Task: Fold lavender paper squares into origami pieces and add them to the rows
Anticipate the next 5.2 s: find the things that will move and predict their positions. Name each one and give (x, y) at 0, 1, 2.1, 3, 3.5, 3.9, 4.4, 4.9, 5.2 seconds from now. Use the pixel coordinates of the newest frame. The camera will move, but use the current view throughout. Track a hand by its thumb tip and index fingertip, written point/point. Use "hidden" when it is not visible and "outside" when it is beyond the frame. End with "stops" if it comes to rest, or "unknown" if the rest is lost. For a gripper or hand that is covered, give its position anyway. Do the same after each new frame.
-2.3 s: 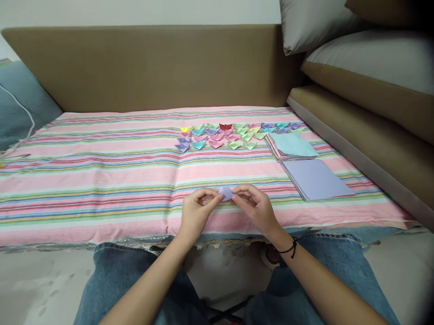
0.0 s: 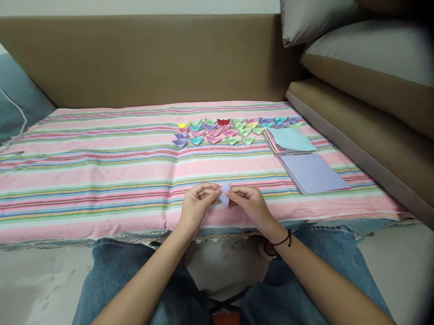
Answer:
lavender origami boat: (225, 194) (221, 192) (226, 204) (224, 204) (222, 190) (224, 193) stops
left hand: (222, 191)/(220, 188) (227, 192)/(219, 199) (227, 200)/(226, 201) (223, 200)/(222, 202) (224, 194)/(214, 183) (227, 197)/(218, 189) (223, 193)/(223, 191) (225, 196)/(224, 188) (220, 195)/(223, 186)
right hand: (227, 193)/(226, 197) (229, 193)/(227, 199) (230, 201)/(229, 207) (229, 200)/(230, 207) (229, 192)/(226, 196) (228, 196)/(227, 194) (227, 197)/(224, 195) (228, 194)/(225, 190) (231, 191)/(226, 187)

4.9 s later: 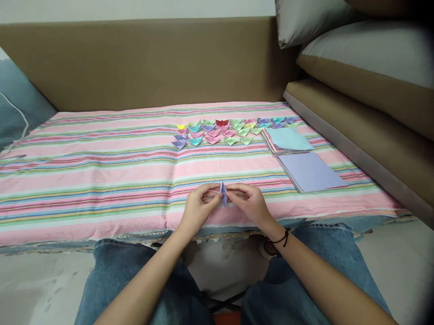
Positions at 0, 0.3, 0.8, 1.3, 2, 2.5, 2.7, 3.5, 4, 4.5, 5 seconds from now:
left hand: (224, 195)/(223, 188) (219, 195)/(222, 186) (226, 197)/(218, 186) (230, 200)/(222, 190) (224, 197)/(225, 195) (221, 192)/(225, 189) (224, 191)/(224, 187) (218, 187)/(220, 182) (216, 190)/(220, 189) (220, 200)/(225, 196) (223, 202)/(225, 195)
right hand: (227, 194)/(224, 189) (230, 191)/(225, 187) (225, 196)/(226, 190) (228, 194)/(230, 185) (229, 193)/(224, 192) (230, 188)/(227, 187) (232, 186)/(229, 185) (234, 185)/(232, 182) (234, 187)/(234, 186) (236, 195)/(229, 196) (235, 195)/(231, 194)

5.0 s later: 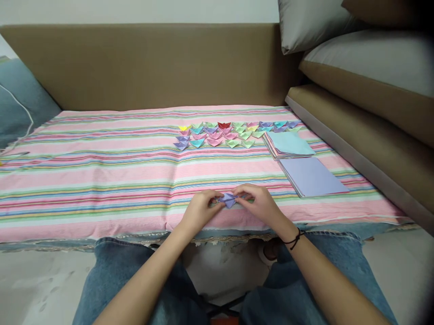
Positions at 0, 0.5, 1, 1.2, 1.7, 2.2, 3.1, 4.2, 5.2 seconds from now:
left hand: (223, 204)/(226, 197) (220, 202)/(223, 197) (221, 203)/(224, 197) (223, 202)/(228, 194) (222, 201)/(226, 202) (220, 199)/(223, 203) (223, 212)/(230, 207) (223, 203)/(217, 200) (225, 201)/(227, 201)
right hand: (236, 197)/(232, 197) (233, 202)/(226, 203) (232, 202)/(226, 202) (232, 202)/(226, 202) (232, 201)/(227, 202) (231, 199)/(229, 202) (230, 200)/(227, 204) (225, 201)/(223, 206) (224, 204)/(223, 208)

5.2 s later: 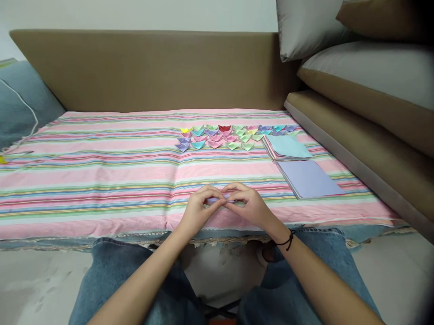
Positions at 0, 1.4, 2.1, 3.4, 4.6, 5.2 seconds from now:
left hand: (225, 201)/(227, 200) (218, 193)/(215, 196) (221, 195)/(206, 194) (217, 193)/(214, 189) (221, 209)/(221, 201) (216, 203)/(220, 201)
right hand: (224, 203)/(224, 207) (227, 191)/(223, 194) (223, 198)/(223, 202) (231, 194)/(234, 191) (224, 205)/(220, 204) (225, 203)/(221, 205)

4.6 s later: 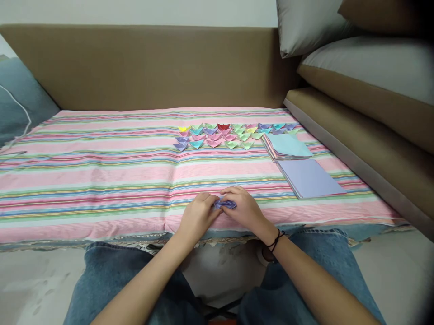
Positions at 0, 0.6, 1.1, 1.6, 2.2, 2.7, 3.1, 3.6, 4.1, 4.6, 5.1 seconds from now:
lavender origami boat: (224, 203) (225, 203) (224, 203) (227, 203) (228, 203) (227, 202) (224, 203) (222, 199) (215, 194) (210, 185) (204, 181)
left hand: (220, 210)/(220, 201) (215, 204)/(219, 202) (218, 204)/(220, 202) (222, 208)/(224, 201) (225, 204)/(225, 204) (225, 205)/(227, 204) (221, 205)/(224, 203) (227, 208)/(223, 189) (217, 194)/(214, 185) (212, 188)/(205, 181) (205, 183)/(199, 179)
right hand: (223, 206)/(219, 205) (225, 204)/(220, 206) (224, 204)/(220, 206) (232, 208)/(226, 196) (234, 203)/(228, 202) (231, 204)/(226, 201) (226, 203)/(224, 205) (226, 196)/(226, 200) (217, 190)/(218, 194) (213, 185)/(214, 186) (207, 180)/(207, 181)

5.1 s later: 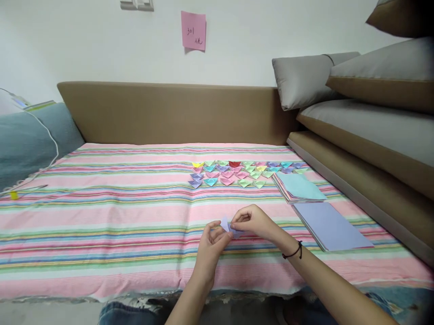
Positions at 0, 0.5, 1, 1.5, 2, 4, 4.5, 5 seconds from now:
lavender origami boat: (230, 228) (228, 226) (195, 195) stops
lavender paper square: (331, 226) (331, 226) (331, 226) (331, 226) (331, 226) (333, 234) (261, 241) (249, 240)
left hand: (232, 232)/(222, 224) (231, 231)/(221, 224) (229, 234)/(229, 236) (227, 244)/(228, 247) (227, 243)/(228, 247) unknown
right hand: (232, 227)/(232, 228) (230, 226)/(231, 226) (200, 191)/(197, 194) (197, 190)/(195, 192) (201, 184)/(201, 185) (341, 233)/(345, 244) (284, 217)/(282, 224) (267, 228)/(271, 234)

